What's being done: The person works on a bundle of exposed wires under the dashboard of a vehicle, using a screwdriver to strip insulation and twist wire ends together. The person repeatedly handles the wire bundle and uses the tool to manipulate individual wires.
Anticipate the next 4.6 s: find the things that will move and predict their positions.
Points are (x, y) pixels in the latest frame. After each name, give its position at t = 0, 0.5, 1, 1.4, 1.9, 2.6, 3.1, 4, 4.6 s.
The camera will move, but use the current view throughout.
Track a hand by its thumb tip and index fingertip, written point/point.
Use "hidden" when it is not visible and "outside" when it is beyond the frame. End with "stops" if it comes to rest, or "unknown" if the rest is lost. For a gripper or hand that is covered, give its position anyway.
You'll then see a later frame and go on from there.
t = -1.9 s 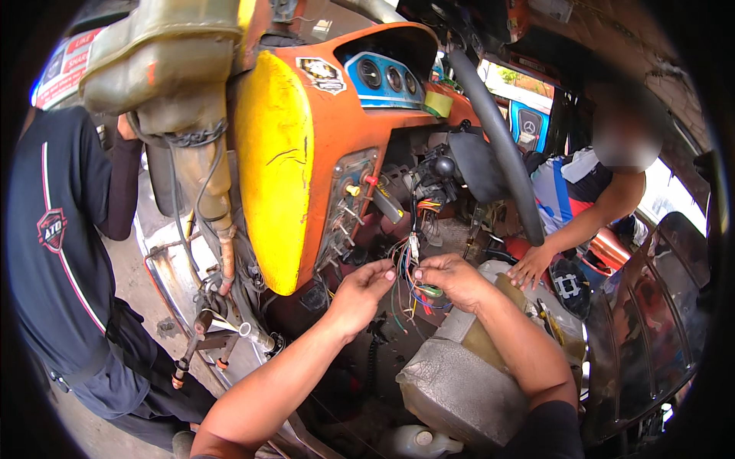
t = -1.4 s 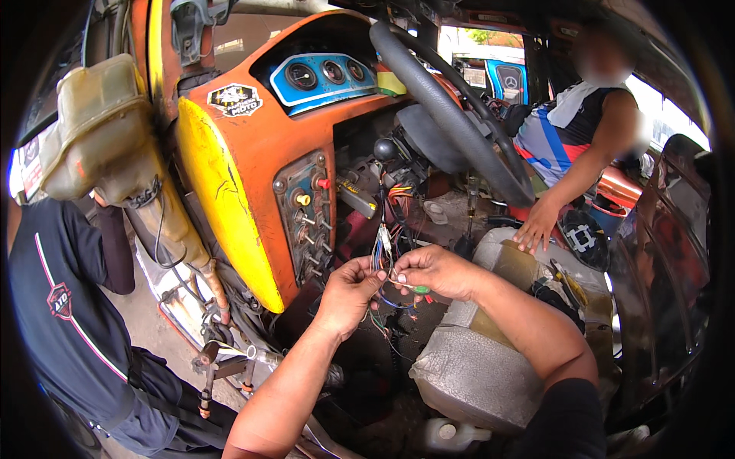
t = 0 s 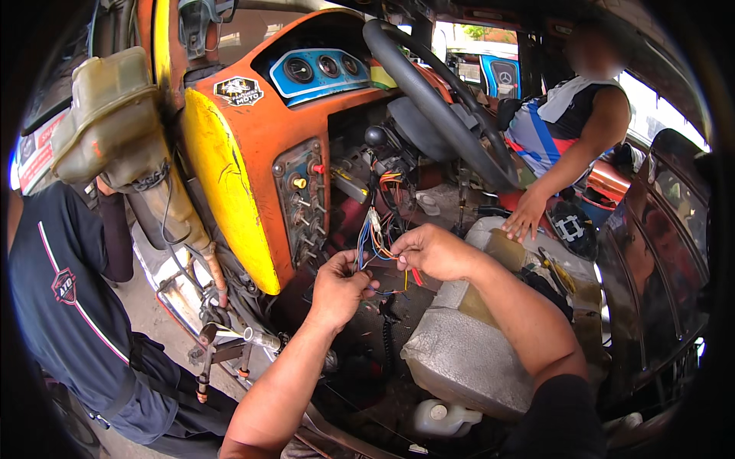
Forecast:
bundle of multicolored wires: (376, 252) (380, 244) (375, 248) (380, 246) (385, 241) (384, 238) (379, 243) stops
left hand: (370, 272)/(368, 258) (367, 257)/(367, 256) (357, 279)/(366, 270) (362, 276)/(371, 269) (371, 269)/(377, 266) (372, 248)/(374, 259) (381, 252)/(382, 254) (393, 261)/(394, 263) (388, 255)/(389, 257)
right hand: (399, 259)/(390, 256) (414, 245)/(407, 249) (411, 247)/(403, 249) (410, 245)/(401, 246) (412, 245)/(403, 245) (411, 253)/(402, 254) (399, 264)/(391, 264) (409, 253)/(398, 251) (391, 257)/(391, 260)

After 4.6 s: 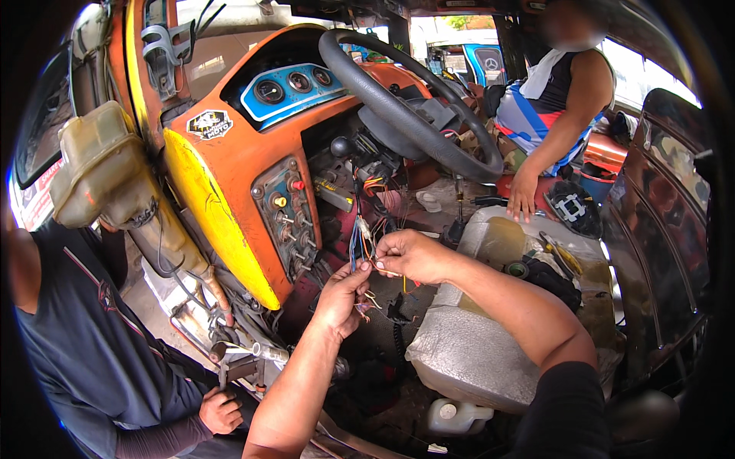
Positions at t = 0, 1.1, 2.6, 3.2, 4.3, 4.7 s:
left hand: (370, 263)/(371, 264) (373, 258)/(382, 263) (369, 252)/(371, 253) (368, 250)/(367, 250) (361, 276)/(357, 267) (368, 288)/(357, 270)
right hand: (374, 264)/(376, 267) (380, 252)/(384, 259) (372, 255)/(373, 250) (384, 250)/(381, 258) (377, 299)/(388, 308) (378, 292)/(374, 295)

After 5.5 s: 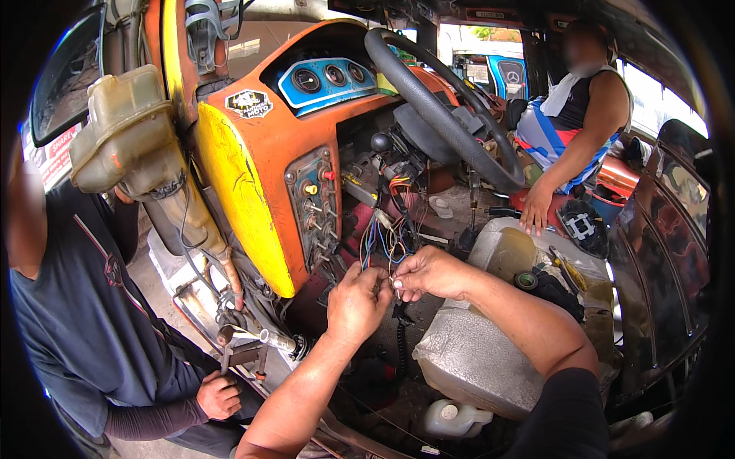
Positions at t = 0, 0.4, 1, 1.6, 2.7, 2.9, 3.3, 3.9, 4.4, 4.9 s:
bundle of multicolored wires: (380, 249) (385, 248) (387, 256) (393, 247) (391, 249) (390, 245) (395, 237) (385, 236) stops
yellow and gray handled cutting pliers: (566, 269) (566, 269) (566, 269) (566, 269) (566, 269) (566, 269) (553, 252) (555, 222) (446, 240) (435, 239)
left hand: (385, 284)/(380, 278) (376, 272)/(380, 270) (389, 335)/(392, 327) (404, 244)/(403, 246) (401, 249)/(400, 259) (399, 254)/(398, 262) (402, 249)/(400, 257) (392, 250)/(393, 257) stops
right hand: (393, 282)/(394, 288) (401, 275)/(401, 282) (401, 250)/(396, 248) (404, 263)/(402, 262) (413, 270)/(418, 270) (431, 272)/(430, 266) (552, 263)/(562, 255) (559, 249)/(566, 234) (459, 255)/(469, 242) (452, 255)/(456, 244)

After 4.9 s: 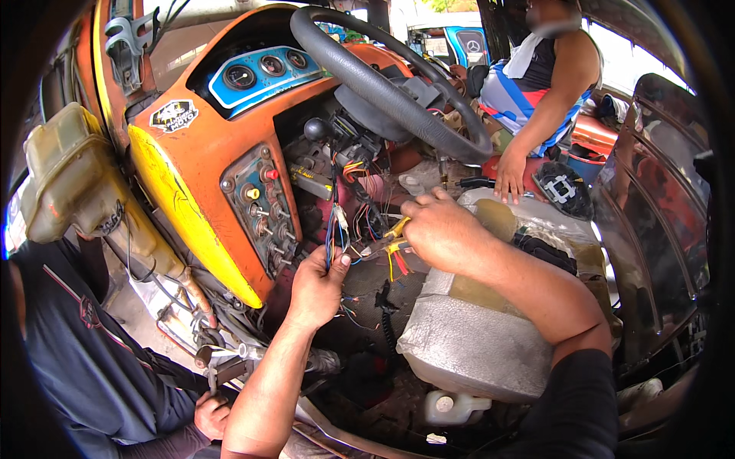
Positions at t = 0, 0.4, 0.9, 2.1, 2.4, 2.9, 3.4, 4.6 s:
bundle of multicolored wires: (338, 239) (338, 239) (342, 236) (356, 237) (361, 239) (374, 248) (369, 244) (367, 235)
yellow and gray handled cutting pliers: (392, 235) (375, 231) (378, 228) (523, 242) (546, 245) stops
left hand: (347, 258)/(343, 265) (346, 258)/(338, 264) (348, 257)/(341, 263) (365, 249)/(370, 256) (370, 255)/(380, 264) (370, 217)/(373, 218) (368, 235)/(368, 220) (362, 239)/(359, 220)
right hand: (415, 251)/(419, 237) (398, 229)/(398, 220) (403, 228)/(398, 215) (383, 223)/(376, 230) (363, 235)/(359, 243) (383, 231)/(384, 241) (384, 232)/(385, 240) (381, 248)/(394, 255)

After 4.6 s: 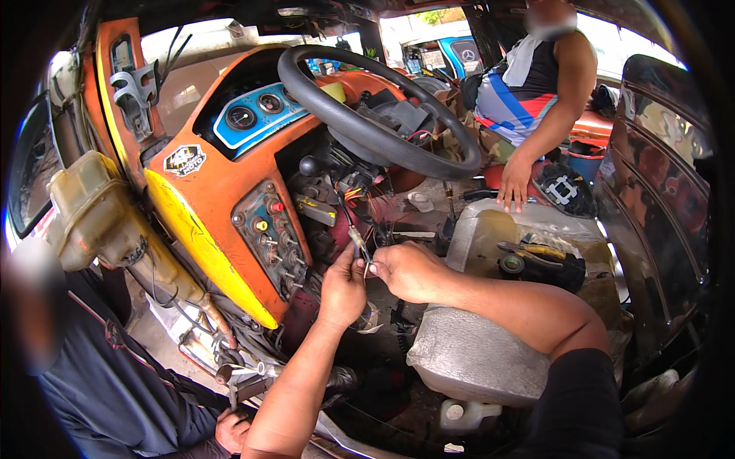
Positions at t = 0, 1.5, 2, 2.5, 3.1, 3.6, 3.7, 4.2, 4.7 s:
bundle of multicolored wires: (362, 257) (367, 265) (385, 272) (382, 274) (389, 264) (374, 265) (372, 264) (370, 263) (374, 269)
yellow and gray handled cutting pliers: (535, 251) (535, 251) (535, 251) (535, 251) (527, 244) (519, 222) (501, 211) (399, 256) (399, 253)
left hand: (358, 261)/(355, 244) (365, 246)/(371, 252) (372, 263)/(382, 242) (376, 260)/(381, 252) (373, 248)/(375, 245) (362, 250)/(360, 248) stops
right hand: (373, 267)/(386, 273) (379, 266)/(386, 264) (389, 257)/(389, 258) (386, 262)/(391, 266) (536, 273)/(542, 249) (529, 253)/(522, 214) (509, 247)/(497, 210) (400, 277)/(413, 278) (398, 273)/(410, 278)

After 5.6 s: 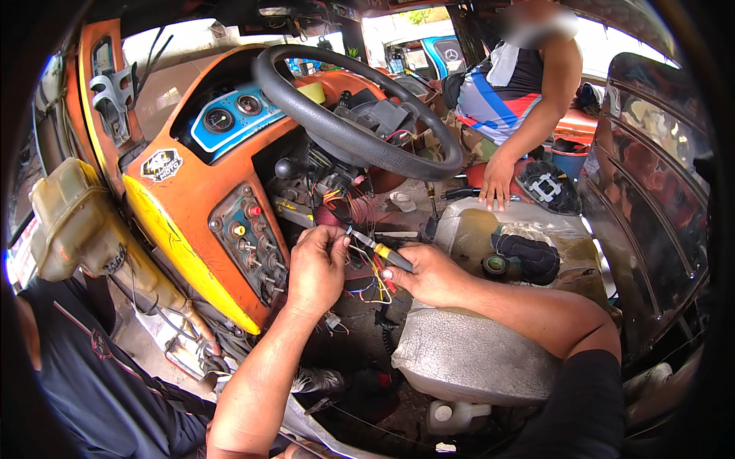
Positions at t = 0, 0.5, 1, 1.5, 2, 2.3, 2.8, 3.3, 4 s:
bundle of multicolored wires: (359, 266) (361, 268) (354, 279) (354, 293) (358, 286) (353, 271) (359, 276) (366, 272) (356, 266)
yellow and gray handled cutting pliers: (382, 250) (382, 251) (363, 270) (363, 273) (371, 267) (373, 249) (370, 254) (377, 256) (390, 227)
left hand: (343, 238)/(339, 237) (344, 237)/(337, 237) (342, 252)/(334, 248) (355, 263)/(340, 263) (354, 256)/(336, 258) (340, 250)/(337, 252) (346, 249)/(341, 250) (350, 252)/(345, 251) (363, 242)/(341, 248)
right hand: (383, 275)/(396, 276) (381, 276)/(393, 280) (370, 282)/(383, 286) (369, 284)/(383, 278) (371, 267)/(382, 280) (381, 267)/(388, 260) (379, 271)/(384, 259) (382, 273)/(397, 270) (383, 252)/(398, 265)

